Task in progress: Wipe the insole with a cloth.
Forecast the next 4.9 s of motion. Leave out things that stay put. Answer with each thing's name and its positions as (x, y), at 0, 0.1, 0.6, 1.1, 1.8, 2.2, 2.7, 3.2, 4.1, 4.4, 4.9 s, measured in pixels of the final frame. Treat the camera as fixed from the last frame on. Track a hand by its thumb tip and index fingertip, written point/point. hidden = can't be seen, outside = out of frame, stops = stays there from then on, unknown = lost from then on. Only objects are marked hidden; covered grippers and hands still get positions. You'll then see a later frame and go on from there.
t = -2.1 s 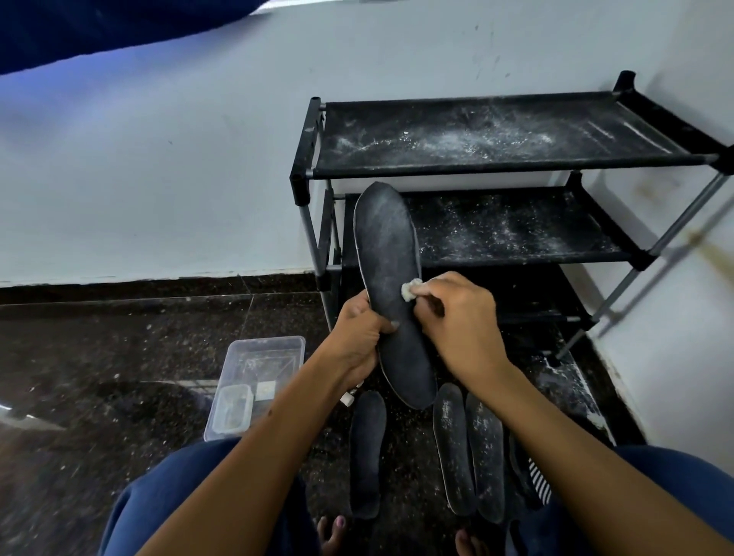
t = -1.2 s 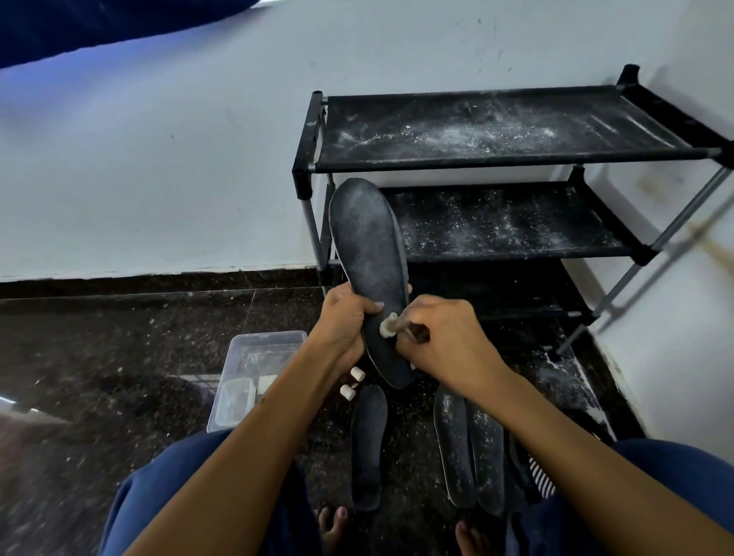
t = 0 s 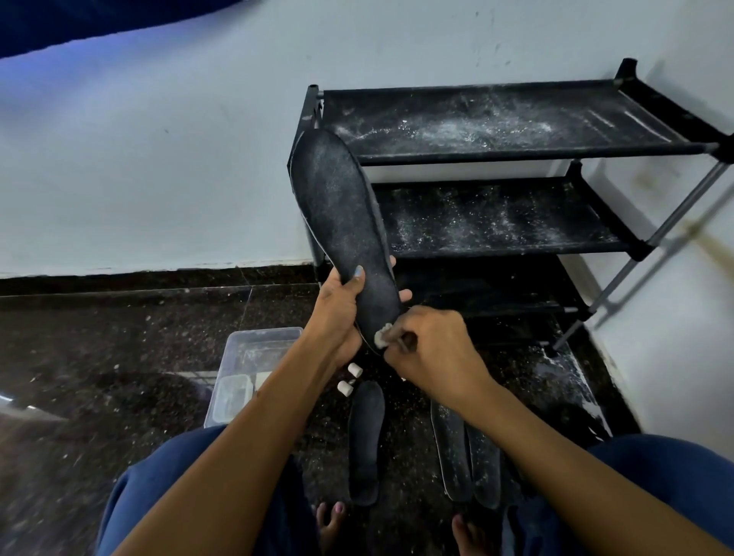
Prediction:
black insole: (352, 237) (353, 236) (362, 249) (362, 247) (361, 246) (373, 248) (358, 247) (370, 254) (388, 285) (421, 323) (427, 403)
small white cloth: (383, 336) (399, 322) (412, 308) (411, 366) (389, 343) (372, 348) (392, 372) (389, 324) (418, 391) (453, 379) (452, 421)
left hand: (366, 267)/(378, 252) (369, 266)/(381, 253) (369, 277)/(380, 259) (360, 265)/(373, 251) (362, 265)/(377, 251) (369, 270)/(385, 257) (358, 264)/(376, 253) (370, 273)/(387, 262) (378, 298)/(396, 285) (407, 334)/(424, 333) (408, 406)/(419, 409)
right hand: (388, 345)/(384, 342) (396, 322)/(401, 327) (412, 305)/(409, 298) (399, 358)/(399, 357) (385, 346)/(388, 343) (376, 352)/(372, 351) (390, 369)/(390, 371) (401, 334)/(390, 328) (413, 389)/(407, 384) (454, 376)/(425, 359) (449, 420)/(448, 418)

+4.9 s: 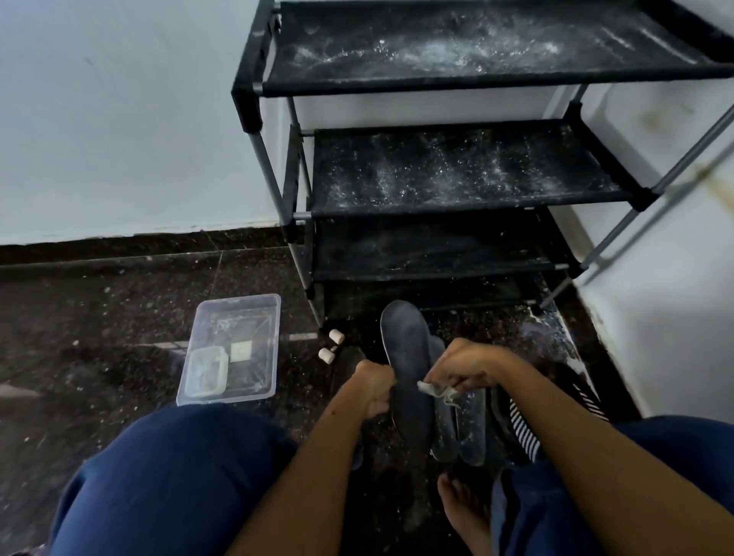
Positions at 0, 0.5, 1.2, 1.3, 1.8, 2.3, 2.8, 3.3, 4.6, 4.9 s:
black insole: (409, 373) (394, 402) (388, 398) (388, 396) (393, 412) stops
dark grey insole: (443, 407) (443, 407) (443, 407) (443, 407) (430, 404) (421, 408) (411, 346) (401, 274) (381, 324) (400, 341)
small white cloth: (436, 390) (407, 413) (410, 424) (422, 408) (437, 435) (433, 421) (442, 365) (435, 309) (447, 231) (404, 210)
left hand: (390, 377)/(401, 380) (377, 407)/(376, 410) (385, 418)/(379, 417) (385, 415)/(379, 412) (430, 408)/(426, 411) (408, 402)/(410, 400) (407, 355)/(411, 360) (381, 279)/(398, 281) (321, 230)/(407, 257) (363, 231)/(447, 275)
right hand: (433, 389)/(431, 387) (405, 414)/(405, 415) (401, 415)/(403, 413) (419, 404)/(419, 405) (427, 416)/(434, 415) (428, 421)/(430, 416) (440, 362)/(439, 356) (433, 302)/(436, 294) (444, 229)/(439, 202) (422, 211)/(410, 197)

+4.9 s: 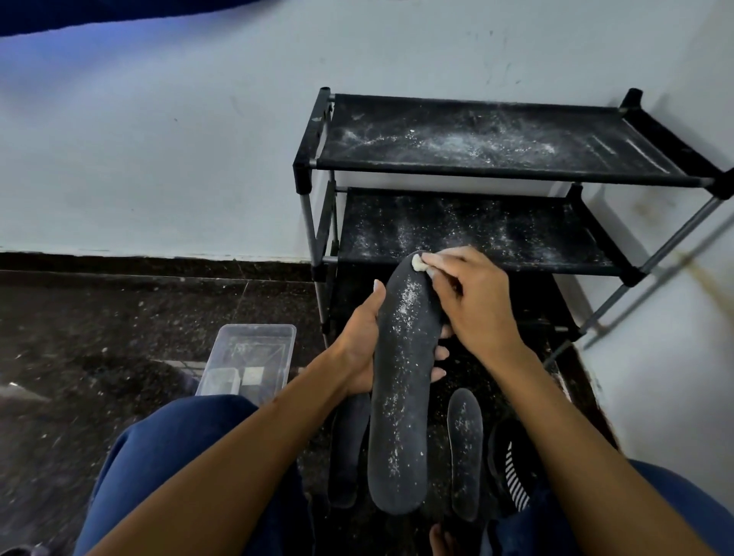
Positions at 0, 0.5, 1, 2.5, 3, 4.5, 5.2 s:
dark grey insole: (405, 378) (400, 392) (398, 391) (389, 390) (402, 391) (393, 388) (396, 388)
small white cloth: (420, 264) (420, 268) (422, 271) (431, 274) (418, 274) (421, 273) (422, 267)
left hand: (383, 278)/(451, 322) (386, 287)/(451, 333) (388, 289)/(450, 340) (392, 292)/(457, 354) (387, 287)/(453, 328) (379, 283)/(451, 332) (386, 285)/(453, 335)
right hand: (435, 266)/(425, 253) (433, 273)/(424, 261) (436, 272)/(425, 263) (437, 282)/(431, 275) (429, 284)/(419, 271) (425, 286)/(426, 264) (429, 273)/(427, 265)

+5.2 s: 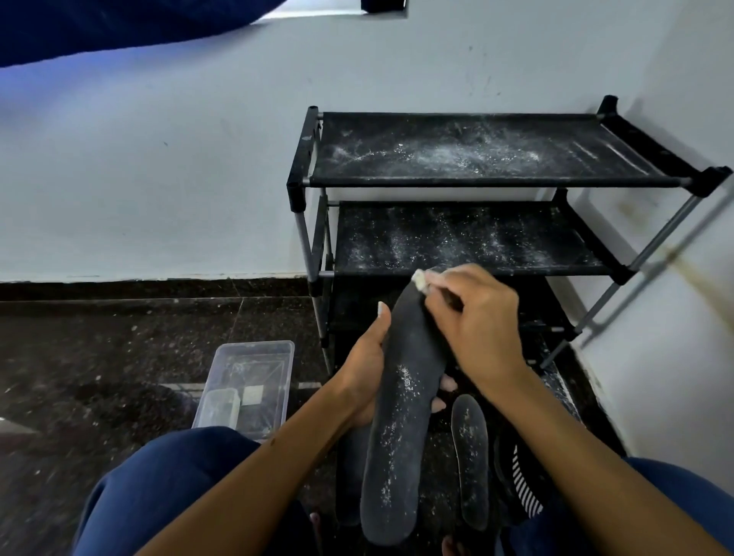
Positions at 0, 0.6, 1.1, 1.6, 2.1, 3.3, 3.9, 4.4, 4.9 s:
dark grey insole: (403, 402) (396, 409) (398, 402) (394, 399) (388, 397) (381, 387) (387, 391) (392, 405) (391, 389)
small white cloth: (421, 280) (436, 278) (455, 261) (382, 334) (375, 352) (400, 329) (373, 341) (382, 335) (386, 327)
left hand: (386, 299)/(456, 346) (385, 310)/(454, 354) (374, 300)/(455, 339) (353, 290)/(426, 326) (360, 293)/(422, 325) (355, 293)/(415, 326) (365, 295)/(426, 329) (380, 305)/(430, 340) (372, 301)/(430, 334)
right hand: (429, 286)/(426, 278) (444, 289)/(437, 276) (466, 271)/(466, 251) (394, 339)/(380, 325) (388, 358)/(376, 352) (414, 336)/(405, 329) (386, 352)/(374, 339) (390, 345)/(380, 332) (399, 330)/(393, 322)

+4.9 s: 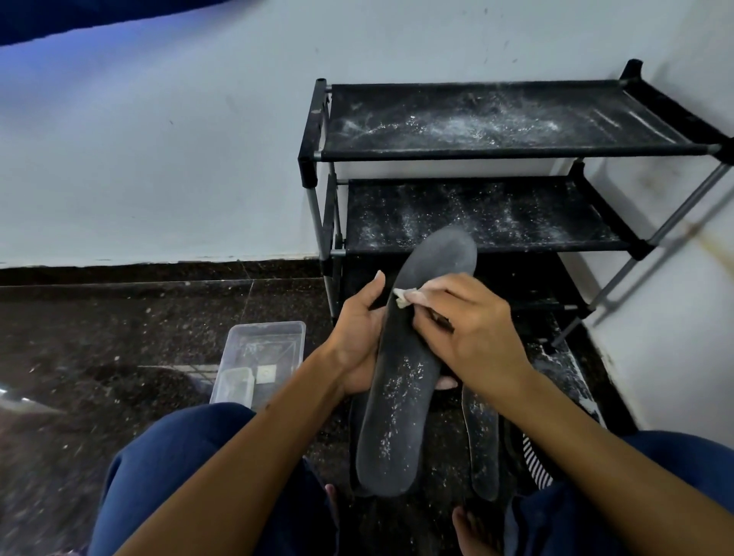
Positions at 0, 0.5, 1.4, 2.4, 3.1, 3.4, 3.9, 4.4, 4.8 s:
dark grey insole: (408, 360) (403, 350) (396, 329) (412, 320) (400, 314) (408, 299) (413, 301) (412, 298) (401, 339)
small white cloth: (403, 298) (390, 301) (373, 367) (411, 306) (385, 378) (397, 323) (386, 371) (387, 384) (381, 426)
left hand: (388, 273)/(447, 306) (358, 258)/(456, 310) (362, 257)/(438, 297) (377, 264)/(449, 297) (360, 265)/(435, 302) (368, 259)/(434, 292) (375, 275)/(442, 309) (371, 277)/(457, 315) (368, 334)/(439, 360)
right hand: (416, 301)/(410, 294) (400, 308)/(391, 296) (385, 364)/(372, 365) (420, 314)/(413, 306) (400, 387)/(386, 388) (412, 325)/(404, 318) (398, 378)/(383, 374) (402, 393)/(384, 387) (403, 426)/(383, 417)

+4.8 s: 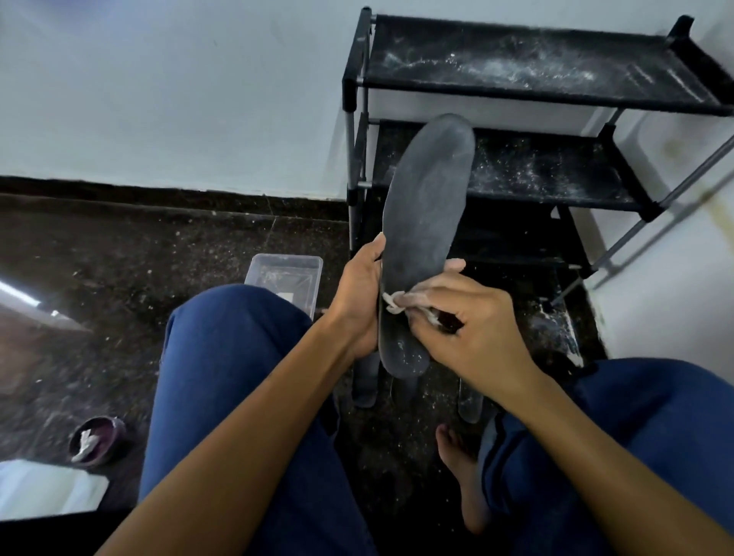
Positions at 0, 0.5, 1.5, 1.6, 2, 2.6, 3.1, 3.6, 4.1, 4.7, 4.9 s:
dark grey insole: (419, 243) (427, 232) (421, 229) (415, 222) (408, 221) (399, 212) (402, 213) (398, 221) (399, 222) (391, 216) (398, 226)
small white cloth: (396, 303) (408, 300) (396, 320) (388, 335) (379, 351) (414, 301) (402, 323) (410, 288) (392, 338) (407, 305) (380, 341)
left hand: (391, 236)/(447, 263) (394, 231)/(453, 256) (392, 225)/(453, 248) (387, 225)/(449, 245) (379, 223)/(442, 241) (372, 215)/(435, 238) (371, 217)/(435, 238) (371, 221)/(435, 242) (370, 223)/(428, 241) (363, 221)/(424, 237) (370, 223)/(429, 244)
right hand: (412, 306)/(398, 295) (424, 307)/(411, 299) (406, 320)/(394, 316) (401, 333)/(391, 330) (395, 345)/(384, 346) (428, 301)/(416, 302) (415, 323)/(403, 320) (422, 294)/(410, 283) (402, 344)/(397, 341) (416, 313)/(409, 305) (384, 345)/(382, 341)

